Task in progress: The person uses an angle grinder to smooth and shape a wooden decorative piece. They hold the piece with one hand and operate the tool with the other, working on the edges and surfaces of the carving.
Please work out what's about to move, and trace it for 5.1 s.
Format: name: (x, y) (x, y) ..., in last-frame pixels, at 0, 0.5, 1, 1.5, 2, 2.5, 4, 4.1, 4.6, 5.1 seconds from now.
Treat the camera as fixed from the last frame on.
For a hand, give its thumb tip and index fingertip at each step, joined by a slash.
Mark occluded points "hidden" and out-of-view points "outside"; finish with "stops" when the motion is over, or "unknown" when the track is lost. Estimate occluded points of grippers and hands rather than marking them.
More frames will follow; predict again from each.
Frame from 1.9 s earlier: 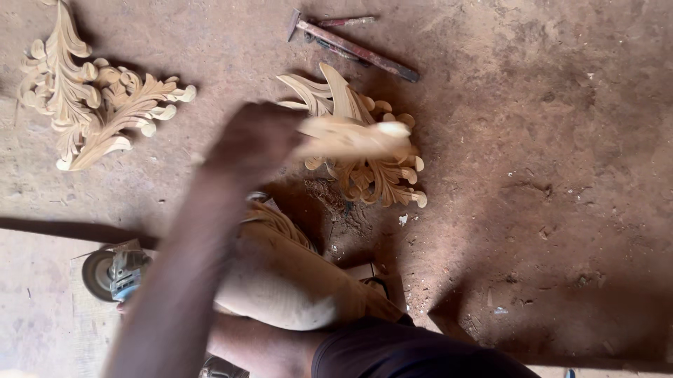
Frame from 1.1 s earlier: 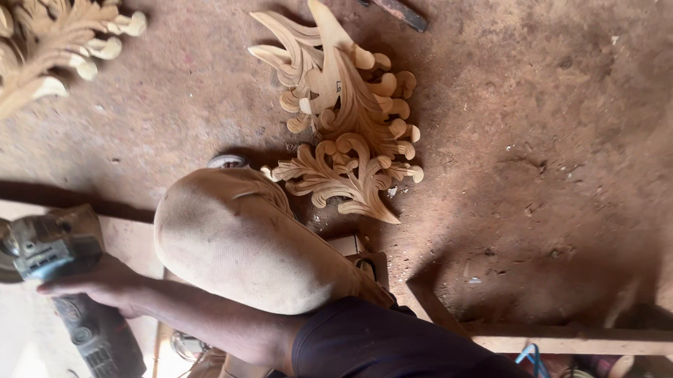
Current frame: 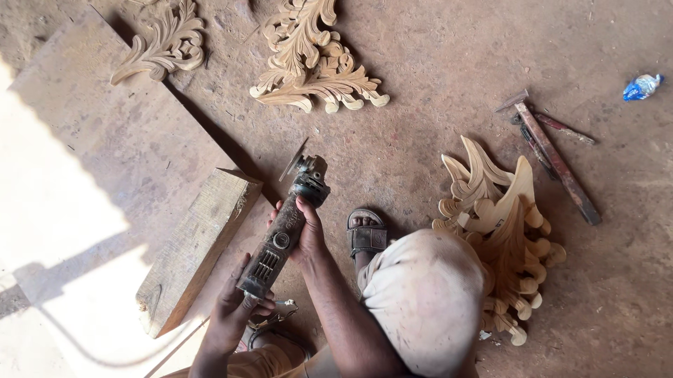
angle grinder: (286, 226) (297, 212) (296, 197) (301, 202) (290, 232) (295, 239) (294, 246) (294, 250) (272, 269) (273, 269)
large carved wooden leaf ornament: (294, 40) (294, 40) (263, 20) (158, 173) (182, 256) (183, 242) (188, 250) stops
left hand: (256, 294)/(246, 259) (232, 205)/(246, 193) (277, 53)/(268, 33) (80, 195)/(82, 187) (121, 274)/(113, 281) (143, 258)/(143, 259) (164, 270)/(155, 267) (167, 271)/(159, 260) (174, 264)/(169, 263) (173, 264)/(172, 266)
right hand: (299, 199)/(282, 204) (314, 186)/(300, 187) (308, 174)/(297, 178) (315, 175)/(302, 179) (289, 204)/(285, 208) (287, 216)/(291, 213) (282, 232)/(287, 227) (278, 240)/(282, 229) (255, 265)/(260, 248) (254, 266)/(260, 249)

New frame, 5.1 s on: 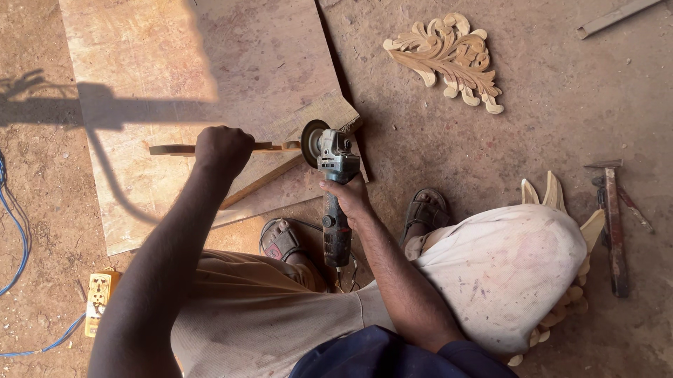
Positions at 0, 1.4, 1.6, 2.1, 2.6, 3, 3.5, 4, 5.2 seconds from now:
angle grinder: (335, 195) (337, 194) (338, 195) (340, 196) (344, 198) (350, 199) (355, 200) (355, 193) (335, 197)
right hand: (321, 185)/(328, 173) (325, 183)/(331, 175) (325, 183)/(330, 177) (325, 185)/(332, 178) (326, 185)/(335, 178) (332, 188)/(341, 178) (339, 187)/(348, 179) (343, 177)/(349, 173) (321, 185)/(326, 179)

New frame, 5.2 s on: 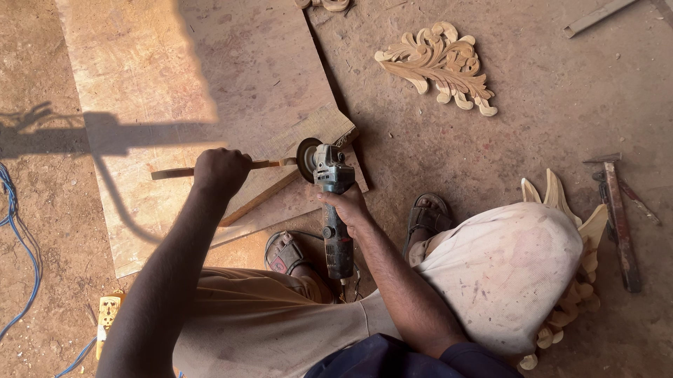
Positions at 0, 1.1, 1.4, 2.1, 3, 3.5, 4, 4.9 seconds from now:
angle grinder: (334, 208) (351, 208) (356, 209) (362, 204) (363, 199) (365, 189) (363, 184) (362, 181)
large carved wooden leaf ornament: (238, 167) (237, 163) (238, 164) (239, 164) (237, 162) (235, 158) (240, 138) (225, 154)
left hand: (236, 171)/(233, 163) (233, 166)/(230, 160) (234, 166)/(230, 160) (231, 169)/(224, 162) (224, 170)/(214, 166) (224, 160)/(212, 159) (223, 149)/(212, 156) (203, 150)/(204, 146)
right hand: (319, 197)/(325, 191) (332, 199)/(342, 186) (338, 197)/(346, 190) (348, 187)/(355, 182) (353, 179)/(357, 179) (358, 167)/(360, 167) (357, 164)/(359, 163) (358, 159)/(358, 157)

